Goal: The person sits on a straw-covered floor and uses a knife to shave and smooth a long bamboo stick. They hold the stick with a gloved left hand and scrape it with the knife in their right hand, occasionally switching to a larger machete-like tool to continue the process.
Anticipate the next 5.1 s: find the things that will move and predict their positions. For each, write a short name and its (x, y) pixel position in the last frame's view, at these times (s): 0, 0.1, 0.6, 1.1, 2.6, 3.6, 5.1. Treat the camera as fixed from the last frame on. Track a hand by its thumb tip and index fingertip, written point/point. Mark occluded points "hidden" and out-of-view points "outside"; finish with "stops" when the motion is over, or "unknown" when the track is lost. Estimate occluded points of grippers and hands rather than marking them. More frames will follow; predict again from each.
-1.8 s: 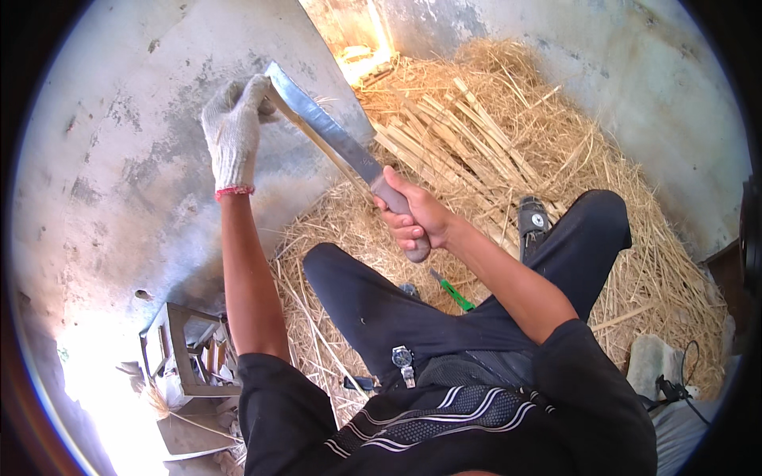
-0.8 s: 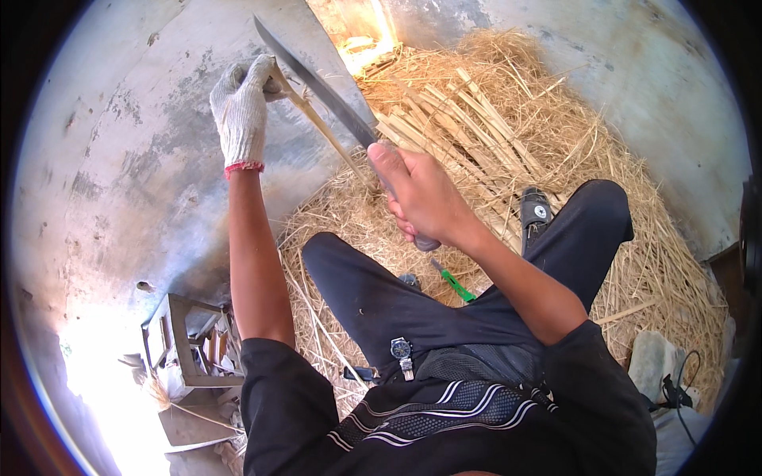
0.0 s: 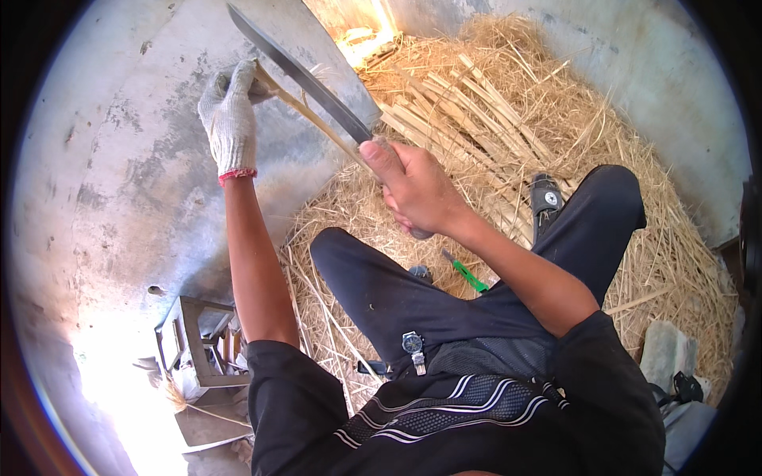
long bamboo strip: (310, 114) (310, 114) (309, 115) (317, 118) (315, 118) (316, 120) (282, 136)
large knife with brown handle: (345, 119) (343, 122) (366, 147) (362, 156) (355, 157) (366, 158) (331, 132)
left hand: (250, 64)/(256, 70) (249, 66)/(255, 71) (246, 68)/(253, 66) (255, 64)/(257, 74) (257, 64)/(257, 80) (258, 62)/(260, 73) (188, 50)/(214, 75)
right hand: (364, 148)/(384, 176) (358, 167)/(384, 187) (379, 146)/(391, 187) (366, 176)/(389, 216) (378, 217)/(386, 212) (401, 205)/(403, 198) (353, 177)/(378, 199)

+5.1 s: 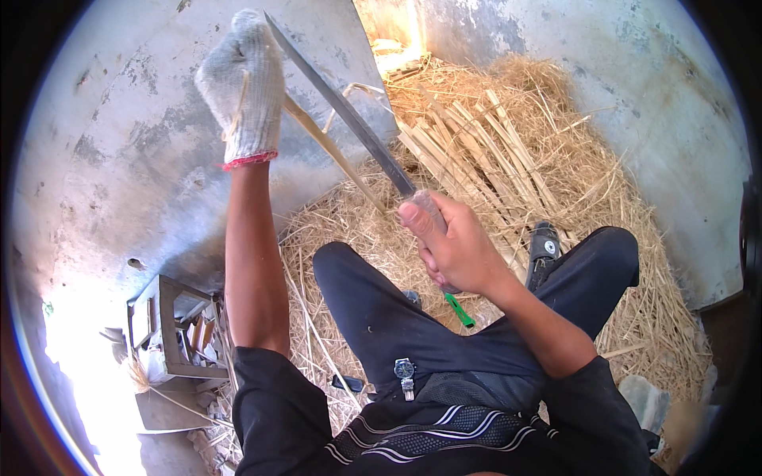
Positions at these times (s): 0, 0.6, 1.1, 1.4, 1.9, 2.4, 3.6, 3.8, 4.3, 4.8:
long bamboo strip: (326, 145) (329, 155) (328, 170) (328, 169) (335, 164) (316, 167) (312, 163) (317, 160) (312, 168) (316, 161)
large knife with brown handle: (381, 155) (377, 137) (377, 206) (375, 145) (389, 191) (377, 216) (369, 207) (373, 199) (381, 219) (384, 219)
left hand: (247, 18)/(265, 56) (253, 45)/(270, 69) (259, 61)/(267, 75) (254, 60)/(264, 74) (261, 57)/(265, 66) (232, 69)/(240, 82) (225, 71)/(234, 91) (232, 70)/(244, 89) (220, 82)/(233, 96) (234, 74)/(249, 83)
right hand: (399, 209)/(411, 233) (395, 204)/(407, 233) (401, 222)/(404, 257) (383, 203)/(403, 224) (412, 201)/(422, 245) (397, 228)/(409, 262) (392, 218)/(403, 256) (392, 208)/(405, 252) (402, 222)/(416, 269) (389, 243)/(412, 265)

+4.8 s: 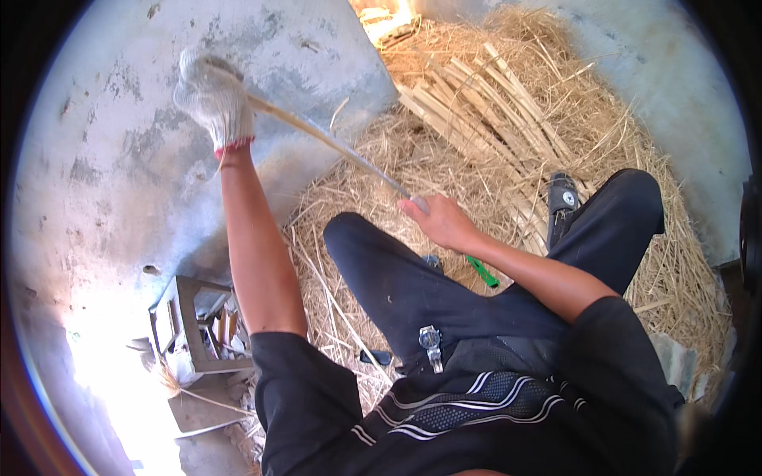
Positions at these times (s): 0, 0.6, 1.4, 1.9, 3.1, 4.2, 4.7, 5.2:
long bamboo strip: (307, 130) (310, 134) (313, 139) (304, 131) (323, 116) (333, 114) (320, 120) (325, 121)
large knife with brown handle: (388, 181) (379, 180) (401, 190) (350, 146) (383, 146) (407, 185) (408, 191) (363, 133)
left hand: (207, 59)/(224, 65) (200, 61)/(216, 70) (189, 70)/(210, 76) (195, 58)/(210, 64) (211, 9)/(240, 29) (223, 3)/(244, 26) (212, 19)/(231, 36) (211, 5)/(239, 26)
right hand: (396, 205)/(424, 226) (390, 200)/(420, 220) (410, 208)/(435, 227) (361, 179)/(395, 188) (409, 184)/(412, 178) (425, 212)/(435, 207) (426, 228)/(431, 229) (380, 183)/(388, 174)

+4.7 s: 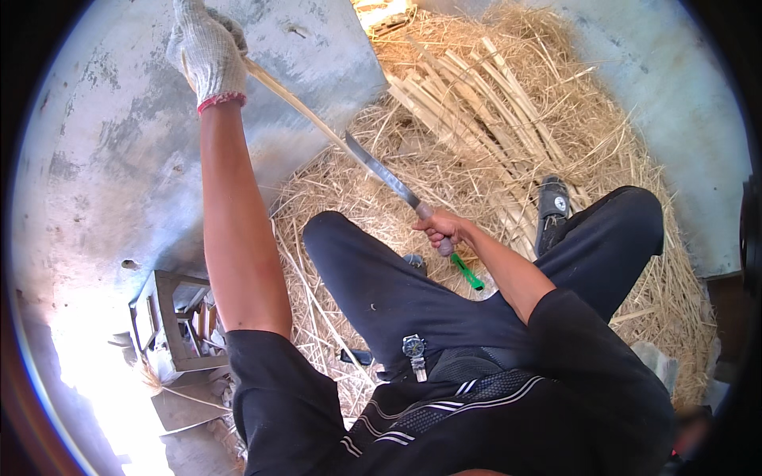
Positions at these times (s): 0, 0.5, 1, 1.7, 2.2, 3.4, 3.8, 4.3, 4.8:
long bamboo strip: (307, 114) (313, 116) (320, 107) (292, 131) (289, 119) (308, 124) (295, 127) (306, 123) (299, 119)
large knife with brown handle: (399, 189) (354, 127) (411, 188) (394, 209) (387, 150) (395, 185) (369, 171) (404, 193) (391, 189)
left hand: outside/(212, 16) outside/(221, 5) outside/(231, 9) (146, 43)/(185, 57) (163, 16)/(195, 33) (167, 21)/(198, 34) (154, 43)/(183, 53) (166, 26)/(192, 37) (162, 37)/(189, 44)
right hand: (415, 229)/(421, 230) (370, 182)/(379, 172) (429, 220)/(439, 219) (399, 232)/(411, 231) (401, 165)/(410, 168) (403, 214)/(413, 214) (364, 172)/(381, 179) (409, 212)/(428, 214) (388, 217)/(399, 226)

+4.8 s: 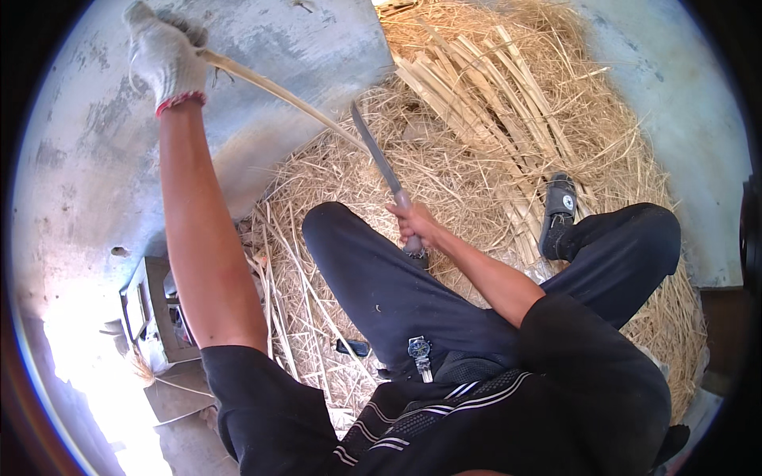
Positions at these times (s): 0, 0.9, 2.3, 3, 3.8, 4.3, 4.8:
long bamboo strip: (295, 101) (295, 107) (295, 103) (315, 43) (345, 45) (346, 43) (329, 50)
large knife with brown handle: (391, 177) (386, 176) (392, 170) (427, 123) (417, 86) (427, 165) (448, 117)
left hand: (140, 13)/(172, 19) (152, 6)/(161, 27) outside/(169, 12) unknown
right hand: (387, 208)/(398, 218) (397, 210)/(411, 195) (406, 202)/(402, 192) (421, 165)/(433, 168) (415, 128)/(417, 144) (423, 169)/(434, 193) (449, 147)/(443, 168)

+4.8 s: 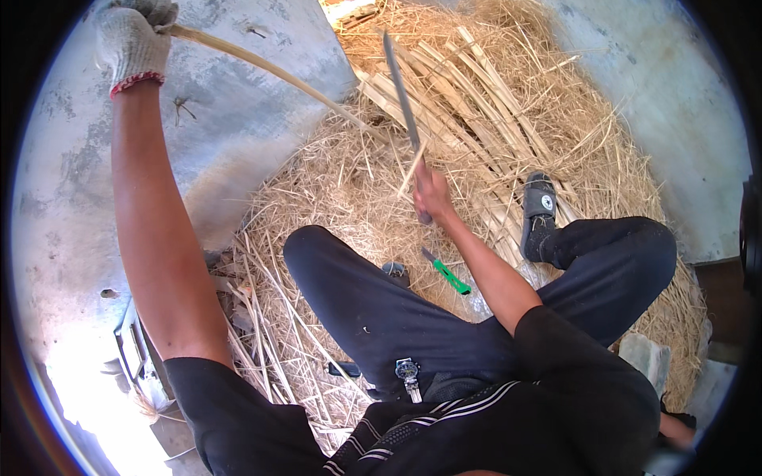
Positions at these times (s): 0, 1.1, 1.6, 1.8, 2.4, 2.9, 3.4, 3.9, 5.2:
long bamboo strip: (286, 77) (284, 93) (280, 91) (287, 92) (290, 79) (269, 58) (249, 81) (226, 80) (164, 138)
large knife with brown handle: (413, 133) (375, 173) (362, 159) (389, 180) (374, 172) (419, 204) (420, 210) (421, 224) (421, 224)
left hand: (123, 12)/(134, 6) (152, 27)/(143, 26) (152, 34)/(138, 34) (169, 11)/(152, 15) outside outside unknown
right hand: (418, 163)/(415, 184) (373, 181)/(385, 210) (361, 167)/(374, 198) (389, 190)/(396, 207) (380, 183)/(387, 211) (423, 207)/(423, 230) (426, 220)/(427, 236) (453, 135)/(436, 137) (353, 198)/(347, 195)

